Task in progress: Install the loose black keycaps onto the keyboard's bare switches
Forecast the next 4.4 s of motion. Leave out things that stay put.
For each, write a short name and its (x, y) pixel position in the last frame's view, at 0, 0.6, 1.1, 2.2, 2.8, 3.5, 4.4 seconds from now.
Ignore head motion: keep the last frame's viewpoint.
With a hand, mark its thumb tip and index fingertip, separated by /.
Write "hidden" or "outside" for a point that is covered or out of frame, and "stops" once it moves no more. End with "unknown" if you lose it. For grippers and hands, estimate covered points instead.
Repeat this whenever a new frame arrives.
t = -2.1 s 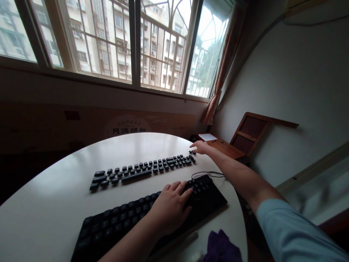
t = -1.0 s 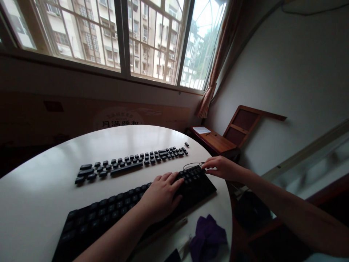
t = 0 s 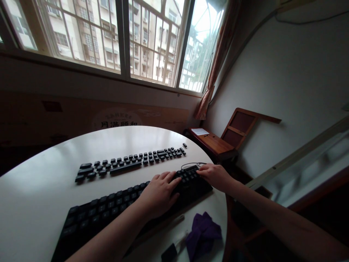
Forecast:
long black keycap: (185, 145) (185, 145) (185, 145) (198, 159) (205, 172) (204, 175) (203, 175)
right hand: (201, 175)/(196, 175) (211, 181)/(196, 173) (199, 160)/(193, 156) (200, 161)/(198, 158) (207, 174)/(205, 171) (205, 176)/(202, 173) (205, 177)/(202, 174)

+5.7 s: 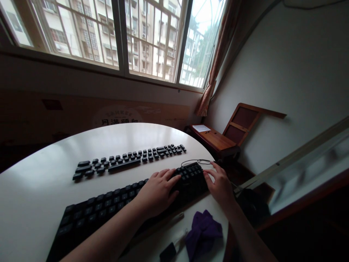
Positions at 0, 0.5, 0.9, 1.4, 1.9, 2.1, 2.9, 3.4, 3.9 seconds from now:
wide black keycap: (84, 163) (84, 163) (84, 163) (84, 163) (84, 163) (84, 163) (84, 163) (76, 166) (70, 166)
left hand: (177, 192)/(182, 177) (177, 192)/(182, 177) (177, 193)/(182, 177) (176, 196)/(181, 178) (99, 152)/(103, 149) (60, 160)/(67, 157) (80, 168)/(85, 165) (79, 166)/(83, 162) (73, 169)/(76, 162)
right hand: (206, 173)/(204, 171) (206, 173)/(204, 172) (204, 174)/(202, 173) (204, 175)/(202, 175) (207, 165)/(205, 163) (189, 145)/(186, 147) (167, 166)/(163, 169) (166, 168)/(163, 172) (170, 166)/(167, 168)

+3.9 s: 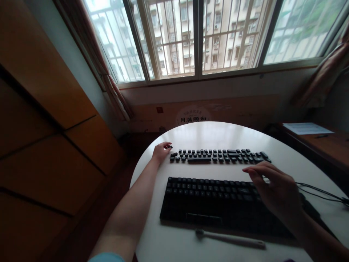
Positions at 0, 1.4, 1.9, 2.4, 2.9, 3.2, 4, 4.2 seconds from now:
wide black keycap: (170, 147) (170, 201) (169, 201) (168, 201) (168, 200) (166, 199) (166, 192) (166, 192)
left hand: (170, 148)/(172, 144) (168, 201)/(173, 195) (167, 200)/(173, 196) (167, 201)/(172, 194) (158, 204)/(172, 199) (152, 205)/(167, 198) (151, 201)/(163, 196) (149, 193)/(153, 181)
right hand: (249, 173)/(244, 174) (245, 174)/(241, 176) (245, 175)/(241, 177) (244, 175)/(240, 177) (240, 177)/(237, 179) (235, 179)/(232, 181) (179, 147)/(180, 146) (177, 149)/(178, 147)

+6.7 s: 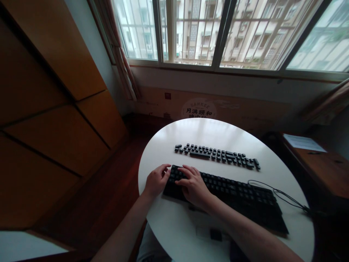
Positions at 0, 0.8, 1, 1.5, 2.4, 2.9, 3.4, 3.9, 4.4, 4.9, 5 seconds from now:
small black keycap: (188, 145) (188, 145) (188, 145) (188, 145) (188, 145) (187, 143) (185, 139) (183, 182) stops
left hand: (169, 170)/(171, 166) (174, 178)/(176, 164) (175, 179)/(176, 165) (175, 178)/(177, 165) (176, 178)/(176, 165) (176, 178)/(175, 164) (174, 174)/(175, 163) (173, 172)/(175, 163) (173, 173)/(175, 164) (175, 171)/(175, 163) (176, 173)/(176, 164)
right hand: (184, 187)/(175, 185) (186, 185)/(175, 184) (190, 181)/(178, 178) (194, 158)/(185, 157) (187, 143)/(189, 142) (187, 142)/(187, 142) (186, 141)/(185, 140) (183, 184)/(182, 182) (182, 187)/(180, 187) (186, 187)/(181, 185) (188, 187)/(180, 185)

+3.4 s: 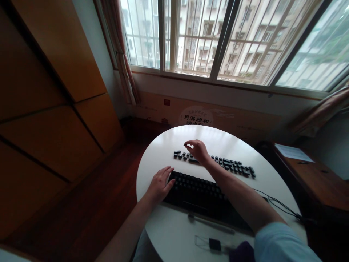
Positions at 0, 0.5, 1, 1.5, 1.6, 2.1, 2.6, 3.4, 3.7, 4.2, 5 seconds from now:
small black keycap: (185, 145) (183, 188) (182, 190) (182, 188) (182, 188) (183, 188) (185, 190) hidden hidden hidden hidden
left hand: (174, 180)/(175, 169) (173, 178)/(175, 169) (174, 179)/(175, 169) (175, 177)/(175, 168) (176, 179)/(176, 169) (177, 186)/(179, 170) (179, 185)/(180, 171) (181, 187)/(181, 172) (181, 188)/(181, 173) (181, 186)/(180, 170) (178, 185)/(180, 172)
right hand: (186, 147)/(185, 146) (183, 190)/(182, 188) (182, 193)/(180, 194) (185, 193)/(180, 191) (188, 194)/(180, 191) (191, 193)/(180, 190) (194, 186)/(187, 182) (195, 184)/(189, 176) (195, 184)/(189, 176) (195, 184)/(189, 176) (190, 148)/(191, 147)

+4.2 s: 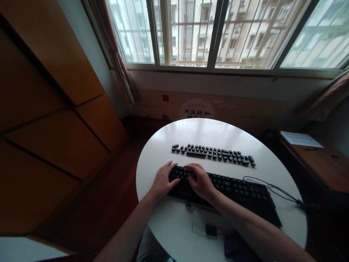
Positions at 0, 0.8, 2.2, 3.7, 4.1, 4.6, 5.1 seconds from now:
small black keycap: (189, 146) (189, 144) (186, 182) (183, 185) (184, 185) (187, 183) hidden
left hand: (178, 179)/(176, 164) (175, 178)/(177, 166) (174, 174)/(177, 167) (172, 170)/(175, 165) (175, 175)/(176, 165) (181, 181)/(178, 164) (182, 142)/(183, 144)
right hand: (190, 176)/(184, 169) (188, 142)/(188, 141) (188, 185)/(184, 184) (184, 186)/(183, 188) (187, 191)/(183, 186) (215, 179)/(210, 178) (208, 149)/(204, 148)

